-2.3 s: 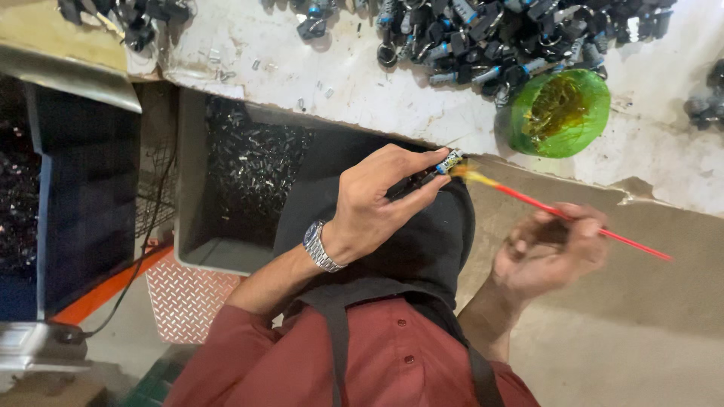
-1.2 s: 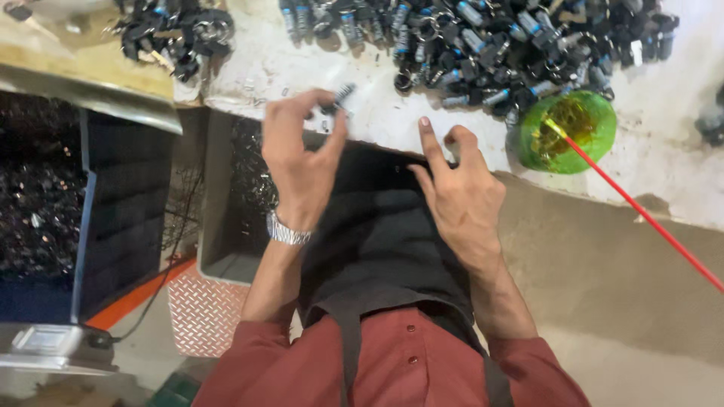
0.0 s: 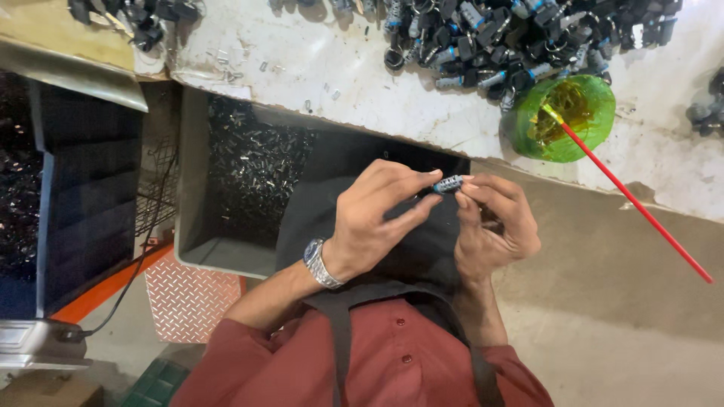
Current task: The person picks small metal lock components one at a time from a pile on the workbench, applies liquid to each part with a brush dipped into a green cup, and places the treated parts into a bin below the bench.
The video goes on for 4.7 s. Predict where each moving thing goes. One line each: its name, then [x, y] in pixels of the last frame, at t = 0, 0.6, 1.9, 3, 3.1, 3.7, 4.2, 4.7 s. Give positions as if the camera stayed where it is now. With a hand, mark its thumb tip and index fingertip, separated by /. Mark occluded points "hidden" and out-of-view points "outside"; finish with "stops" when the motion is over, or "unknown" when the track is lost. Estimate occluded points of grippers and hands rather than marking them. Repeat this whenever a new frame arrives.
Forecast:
red-handled paintbrush: [626, 193] [626, 193] [610, 217] [627, 188] stops
lock cylinder with black keys: [442, 185] [449, 190] [454, 169] hidden hidden hidden hidden hidden
lock cylinder with black keys: hidden hidden hidden hidden hidden [343, 107] [425, 167] [442, 178]
left hand: [432, 201]/[431, 173] [423, 206]/[437, 186] [445, 179]/[447, 154] [445, 70]/[447, 28] [447, 56]/[450, 23] [360, 114]/[338, 84] [422, 182]/[416, 152] [432, 193]/[432, 173]
right hand: [462, 187]/[475, 186] [458, 190]/[475, 188] [661, 248]/[621, 229] [500, 181]/[492, 176] [464, 174]/[460, 167] [412, 132]/[440, 90] [457, 176]/[465, 170] [449, 187]/[460, 182]

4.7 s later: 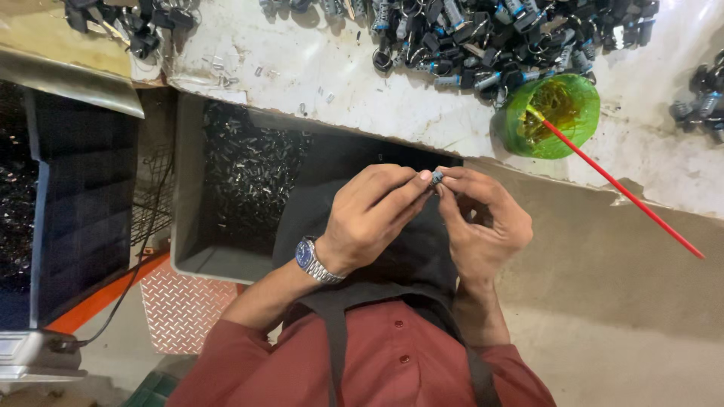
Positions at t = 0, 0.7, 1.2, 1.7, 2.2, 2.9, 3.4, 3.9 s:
red-handled paintbrush: [614, 182] [637, 210] [553, 206] [618, 182] [600, 196] stops
lock cylinder with black keys: [436, 177] [440, 173] [446, 167] hidden hidden hidden hidden hidden
lock cylinder with black keys: hidden hidden hidden hidden hidden [383, 82] [430, 147] [440, 152]
left hand: [426, 192]/[425, 172] [431, 185]/[437, 159] [443, 181]/[442, 154] [338, 151]/[335, 122] [406, 75]/[419, 51] [395, 96]/[383, 73] [428, 164]/[430, 133] [426, 183]/[435, 154]
right hand: [443, 187]/[453, 182] [654, 227]/[627, 208] [589, 225]/[565, 214] [600, 179]/[585, 174] [420, 137]/[432, 107] [439, 114]/[440, 107] [451, 145]/[452, 142] [453, 159]/[460, 153]

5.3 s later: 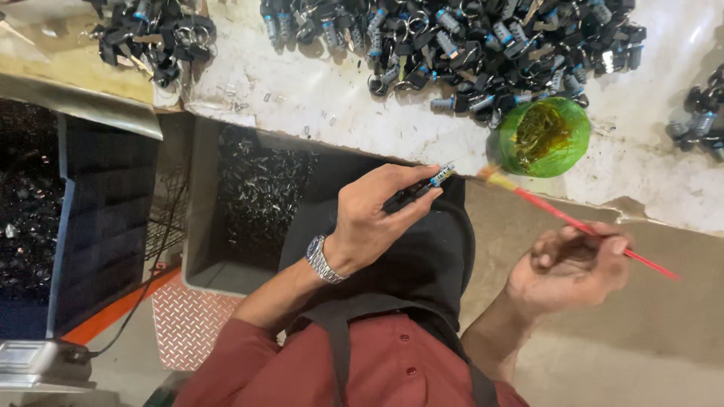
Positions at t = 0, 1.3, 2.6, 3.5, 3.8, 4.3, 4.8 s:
red-handled paintbrush: [579, 225] [607, 199] stops
lock cylinder with black keys: hidden [357, 137] [437, 193] [372, 157] [368, 155] [425, 172] [434, 167]
left hand: [432, 193]/[430, 167] [365, 142]/[355, 117] [422, 211]/[430, 184] [376, 170]/[371, 140] [373, 166]/[365, 142] [422, 195]/[418, 170] [426, 197]/[423, 172]
right hand: [627, 245]/[588, 232] [398, 173]/[417, 125] [443, 201]/[451, 200] [435, 182]/[446, 163] [397, 172]/[404, 133] [440, 163]/[441, 162] [449, 162]/[451, 156]

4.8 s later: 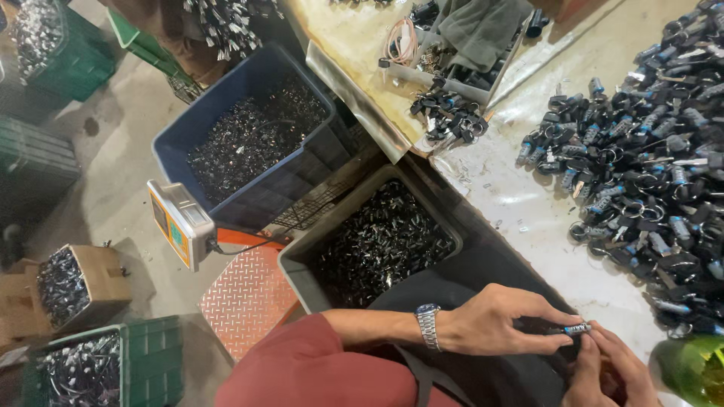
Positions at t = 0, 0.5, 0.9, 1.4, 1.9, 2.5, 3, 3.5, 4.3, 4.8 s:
lock cylinder with black keys: [572, 330] [579, 336] [566, 328] [561, 322] [573, 316] [564, 332] [566, 334] [566, 328] [584, 337] [571, 328]
left hand: [556, 346]/[568, 323] [550, 348]/[580, 333] [542, 342]/[562, 327] [548, 330]/[570, 308] [549, 322]/[574, 308] [550, 339]/[569, 318] [551, 342]/[570, 321] [554, 337]/[576, 313] [572, 348]/[590, 322] [554, 331]/[567, 309]
right hand: [585, 340]/[591, 337] [582, 352]/[589, 348] [572, 346]/[585, 344] [572, 334]/[597, 332] [575, 328]/[591, 327] [577, 341]/[594, 346] [635, 389]/[630, 398] outside outside outside

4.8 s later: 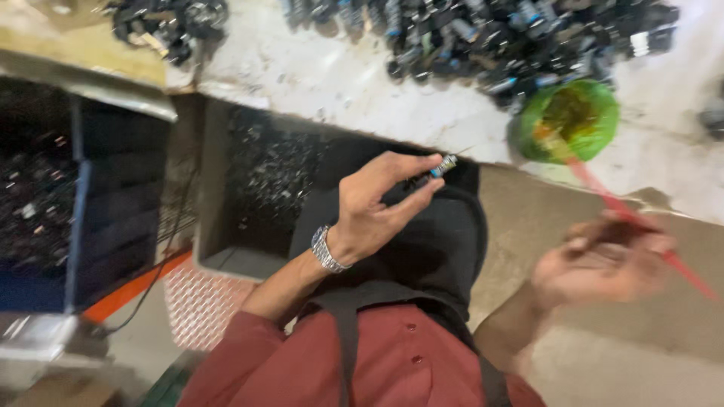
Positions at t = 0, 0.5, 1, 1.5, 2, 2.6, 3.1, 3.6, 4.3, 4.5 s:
red-handled paintbrush: [628, 215] [630, 191] stops
lock cylinder with black keys: hidden hidden [381, 39] [396, 136] [447, 179] [339, 162] hidden hidden hidden hidden
lock cylinder with black keys: hidden hidden hidden hidden hidden hidden [384, 43] [450, 176] [463, 183] [466, 188]
left hand: [429, 179]/[425, 155] [411, 72]/[404, 48] [385, 39]/[366, 22] [396, 150]/[402, 110] [442, 191]/[443, 163] [332, 168]/[340, 144] [396, 42]/[385, 20] [442, 188]/[441, 167] [445, 192]/[452, 179] [446, 194]/[454, 183]
right hand: [672, 243]/[641, 219] [564, 190]/[551, 191] [384, 148]/[402, 95] [446, 170]/[448, 164] [461, 174]/[473, 169] [512, 179]/[513, 175] [462, 188]/[468, 178] [464, 173]/[475, 166] [472, 189]/[485, 185] [482, 189]/[495, 189]

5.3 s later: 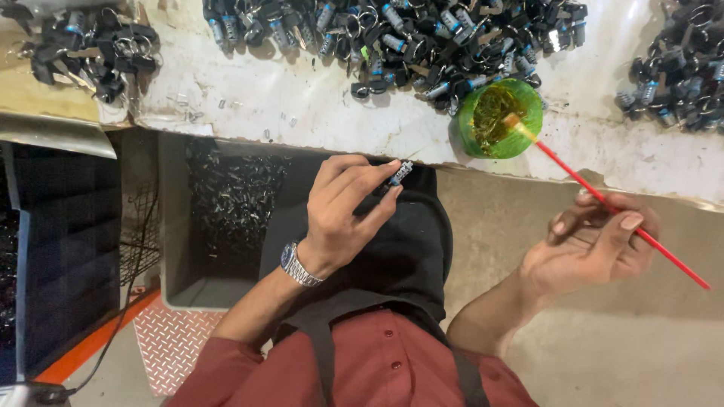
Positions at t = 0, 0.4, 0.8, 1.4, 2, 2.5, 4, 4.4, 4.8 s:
red-handled paintbrush: [608, 203] [522, 199] [524, 207] [562, 177] [561, 178] [561, 178] [583, 191] [515, 193] [521, 204]
lock cylinder with black keys: hidden hidden hidden hidden [328, 110] [335, 145] [393, 181] [406, 171] [406, 173]
left hand: [394, 186]/[394, 162] [401, 182]/[399, 156] [398, 182]/[395, 158] [319, 173]/[319, 154] [327, 124]/[320, 119] [321, 142]/[317, 147] [377, 172]/[401, 171] [385, 165]/[408, 166] [387, 167]/[411, 167]
right hand: [636, 214]/[605, 206] [557, 212]/[539, 203] [559, 219]/[545, 206] [551, 168]/[551, 170] [405, 173]/[403, 164] [348, 154]/[349, 109] [620, 212]/[594, 198] [560, 209]/[538, 204] [560, 218]/[538, 212]

